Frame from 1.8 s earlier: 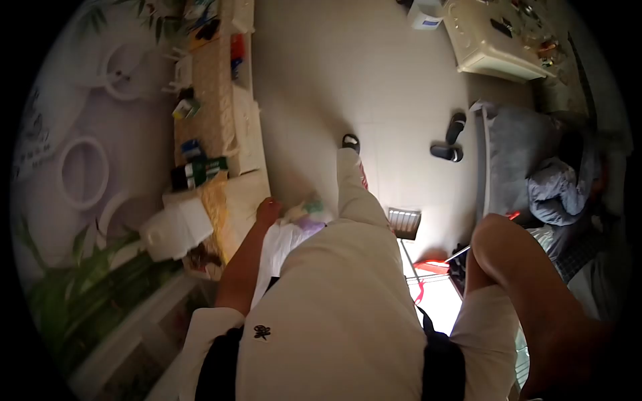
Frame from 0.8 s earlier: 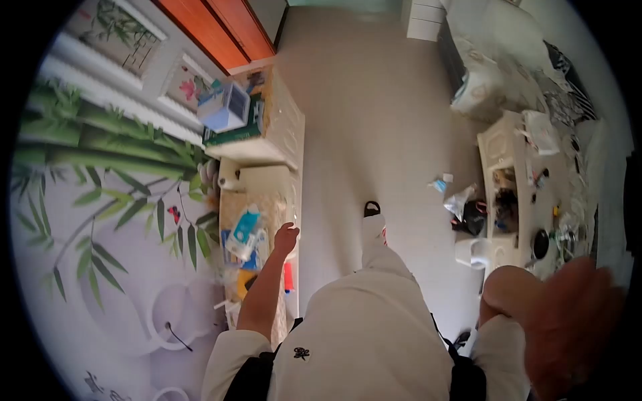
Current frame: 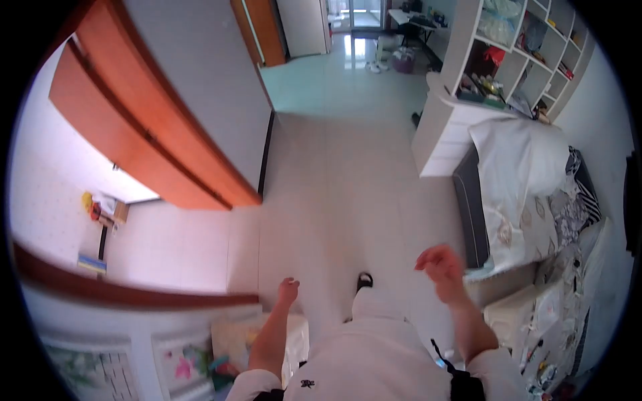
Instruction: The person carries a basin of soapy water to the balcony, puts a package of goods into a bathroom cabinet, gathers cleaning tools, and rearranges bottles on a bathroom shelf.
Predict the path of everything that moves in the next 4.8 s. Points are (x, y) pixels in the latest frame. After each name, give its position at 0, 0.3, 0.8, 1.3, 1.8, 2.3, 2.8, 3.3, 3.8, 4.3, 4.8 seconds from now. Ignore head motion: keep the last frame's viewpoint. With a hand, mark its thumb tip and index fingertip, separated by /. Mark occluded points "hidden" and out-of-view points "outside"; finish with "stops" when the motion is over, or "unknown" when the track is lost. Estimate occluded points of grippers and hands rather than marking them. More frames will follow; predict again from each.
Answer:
left hand: (296, 285)/(293, 283) (290, 214)/(286, 217) (284, 125)/(283, 128) (282, 72)/(281, 73) (270, 55)/(269, 57) (250, 54)/(250, 58) (230, 62)/(231, 64) (202, 64)/(204, 66) (182, 47)/(186, 45) (185, 41)/(186, 44) (186, 38)/(190, 37)
right hand: (428, 270)/(430, 265) (351, 155)/(354, 157) (363, 104)/(365, 107) (337, 58)/(339, 59) (309, 39)/(311, 40) (277, 35)/(277, 35) (230, 46)/(231, 47) (200, 66)/(201, 66) (179, 82)/(180, 83) (168, 96)/(168, 96) (162, 104)/(162, 105)

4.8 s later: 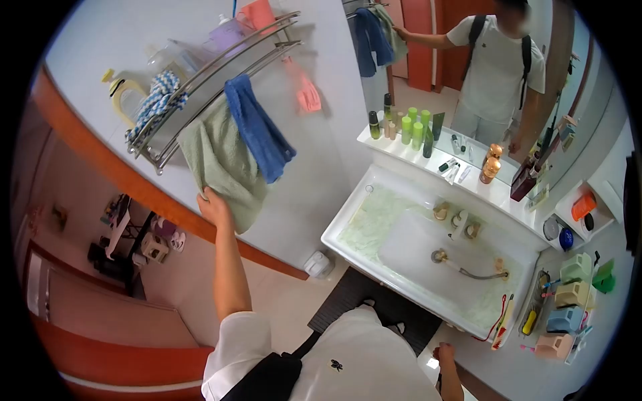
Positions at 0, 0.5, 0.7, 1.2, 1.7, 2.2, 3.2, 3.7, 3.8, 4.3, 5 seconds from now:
pale green towel: (222, 162) (236, 167) stops
left hand: (206, 187)/(202, 191) (368, 232)/(369, 228) (384, 292)/(386, 286) (373, 306)/(374, 302) (412, 381)/(414, 376) outside outside unknown
right hand: (441, 344)/(440, 345) (417, 360)/(415, 362) (398, 380)/(396, 380) outside outside outside outside outside outside unknown

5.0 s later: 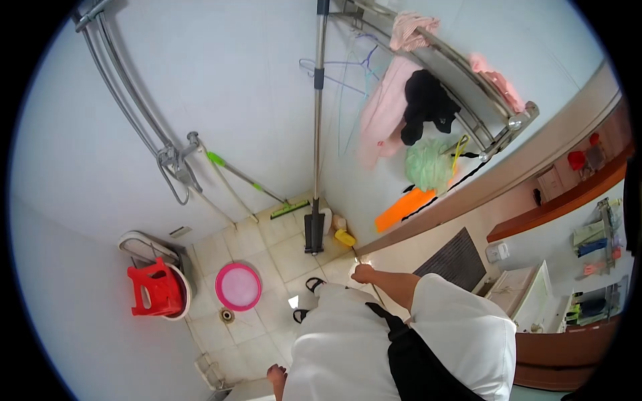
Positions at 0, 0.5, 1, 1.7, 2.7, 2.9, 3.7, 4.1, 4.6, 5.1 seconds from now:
frosted glass door with lotus print: outside outside outside outside outside outside outside (493, 367) (493, 367) hidden
left hand: (273, 364)/(274, 365) (293, 383)/(293, 384) (324, 384)/(324, 387) (298, 394)/outside outside outside (297, 384)/(303, 387) (330, 367)/(338, 363) outside unknown
right hand: (354, 277)/(361, 281) (345, 274)/(350, 275) (338, 266)/(343, 268) (294, 263)/(297, 262) (209, 284)/(211, 281) (204, 288)/(206, 285) (205, 331)/(206, 328) (219, 337)/(219, 333) (207, 355)/(208, 352) (232, 396)/(232, 392)

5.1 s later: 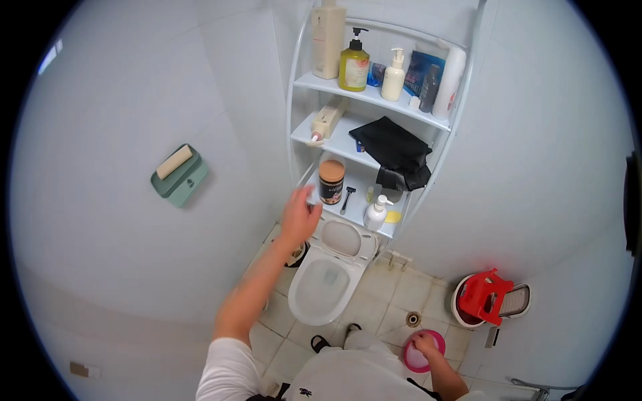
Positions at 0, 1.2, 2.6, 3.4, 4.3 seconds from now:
beige pump bottle with pink collar: (327, 119) (342, 217) (360, 281) (299, 120) (334, 47)
tall beige pump bottle: (327, 41) (322, 35) (326, 43) (283, 28) hidden
left hand: (317, 207)/(310, 190) (315, 56)/(302, 33) (336, 52)/(310, 37) (266, 104)/(265, 76) (329, 49)/(304, 29)
right hand: (413, 336)/(413, 337) (287, 199)/(319, 177) (313, 257)/(344, 250) (253, 210)/(294, 174) (284, 256)/(313, 241)

